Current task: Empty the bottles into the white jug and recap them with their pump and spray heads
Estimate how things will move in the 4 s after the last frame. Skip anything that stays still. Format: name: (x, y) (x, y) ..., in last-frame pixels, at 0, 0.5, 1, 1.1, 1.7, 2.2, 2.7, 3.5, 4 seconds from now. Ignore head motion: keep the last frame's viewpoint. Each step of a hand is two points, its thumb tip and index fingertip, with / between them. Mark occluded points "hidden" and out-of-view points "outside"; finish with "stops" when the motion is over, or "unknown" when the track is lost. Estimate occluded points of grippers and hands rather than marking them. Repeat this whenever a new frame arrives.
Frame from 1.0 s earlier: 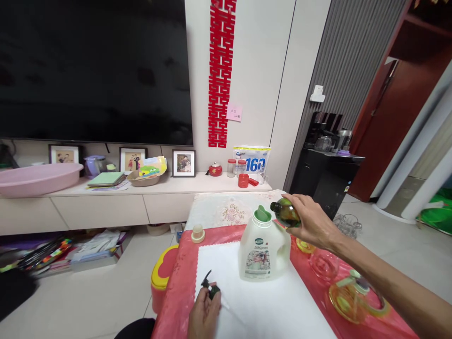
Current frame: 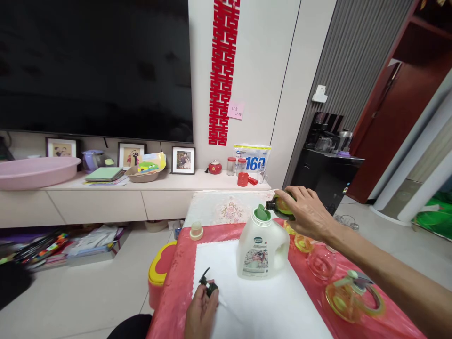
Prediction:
dark green bottle: (284, 204) (286, 202) (288, 200) (288, 199) (287, 198) (285, 197) (282, 195) (278, 193) (275, 195)
right hand: (294, 214)/(277, 194) (296, 210)/(279, 191) (297, 207)/(280, 190) (297, 207)/(280, 189) (302, 204)/(280, 190) (299, 203)/(276, 190) (294, 200)/(271, 194) (280, 199)/(267, 197) (279, 202)/(266, 199)

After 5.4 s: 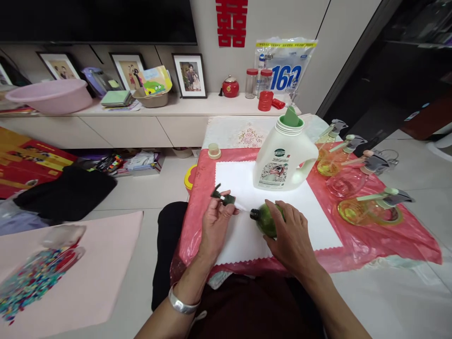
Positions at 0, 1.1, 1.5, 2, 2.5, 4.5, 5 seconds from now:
dark green bottle: (268, 218) (260, 222) (263, 223) (263, 223) (263, 223) (232, 133) (227, 138)
black pump head: (224, 198) (259, 213) (262, 211) (264, 209) (265, 209) (217, 110) (222, 121)
left hand: (234, 203)/(229, 193) (263, 222)/(260, 207) (260, 216)/(262, 202) (266, 217)/(263, 201) (266, 216)/(263, 199) (228, 120)/(222, 111) (227, 129)/(223, 123)
right hand: (272, 231)/(267, 203) (254, 232)/(265, 206) stops

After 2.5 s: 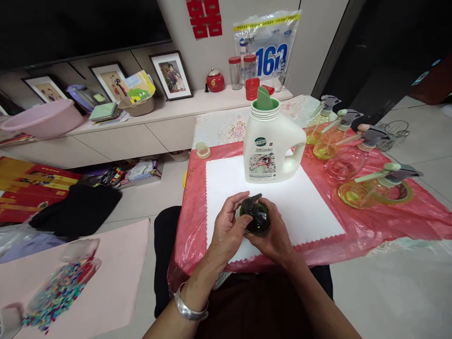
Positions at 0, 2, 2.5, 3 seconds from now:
dark green bottle: (256, 218) (211, 128) (214, 134) (212, 134)
black pump head: (249, 205) (189, 105) (206, 117) (205, 115)
left hand: (252, 213)/(248, 195) (204, 114)/(196, 105) (212, 124)/(207, 119) (221, 166)/(225, 162)

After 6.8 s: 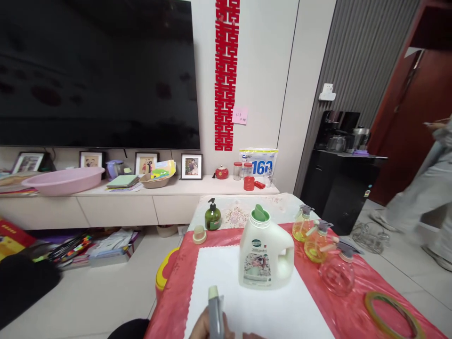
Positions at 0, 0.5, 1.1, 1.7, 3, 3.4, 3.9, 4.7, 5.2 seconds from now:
clear yellow spray bottle: hidden hidden (289, 214) (284, 208) (281, 192) (280, 199) (298, 288) outside outside
grey and pale green spray head: hidden (185, 282) (193, 302) (193, 302) (193, 302) (192, 301) (188, 294) (198, 310) (202, 310)

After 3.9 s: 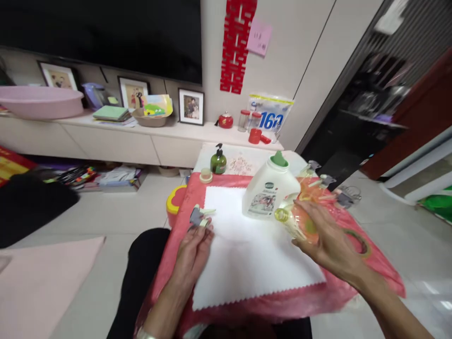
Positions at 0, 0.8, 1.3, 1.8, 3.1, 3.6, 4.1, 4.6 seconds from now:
clear yellow spray bottle: (298, 221) (249, 257) (232, 260) (233, 260) (234, 263) stops
grey and pale green spray head: (199, 218) (209, 229) (213, 229) (217, 229) (228, 241) stops
left hand: (205, 226)/(204, 221) (223, 241)/(215, 228) (226, 246)/(218, 236) (229, 246)/(221, 235) (234, 257)/(233, 244) (238, 256)/(236, 242) (236, 256)/(234, 243) (242, 258)/(235, 242)
right hand: (296, 233)/(295, 202) (253, 269)/(250, 237) (227, 275)/(233, 237) (228, 277)/(234, 239) stops

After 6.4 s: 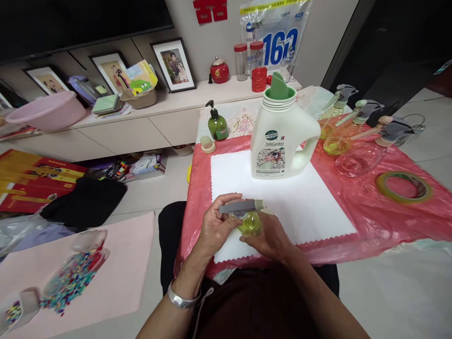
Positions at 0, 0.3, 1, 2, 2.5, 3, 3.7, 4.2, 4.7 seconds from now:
clear yellow spray bottle: (249, 223) (249, 222) (253, 223) (234, 129) (237, 126) stops
grey and pale green spray head: (241, 207) (241, 204) (240, 206) (217, 99) (227, 101) (231, 101) (237, 102) stops
left hand: (246, 220)/(239, 198) (247, 219)/(237, 195) (244, 218)/(235, 200) (221, 214)/(224, 202) (220, 214)/(227, 203) (222, 213)/(229, 205) (225, 212)/(230, 205) (226, 213)/(230, 206) (226, 213)/(232, 208)
right hand: (243, 236)/(240, 214) (244, 236)/(240, 213) (252, 237)/(250, 203) (223, 100)/(225, 99) (225, 106)/(232, 99) (216, 98)/(217, 88) (379, 199)/(386, 192) (355, 163)/(401, 148) (352, 161)/(388, 149)

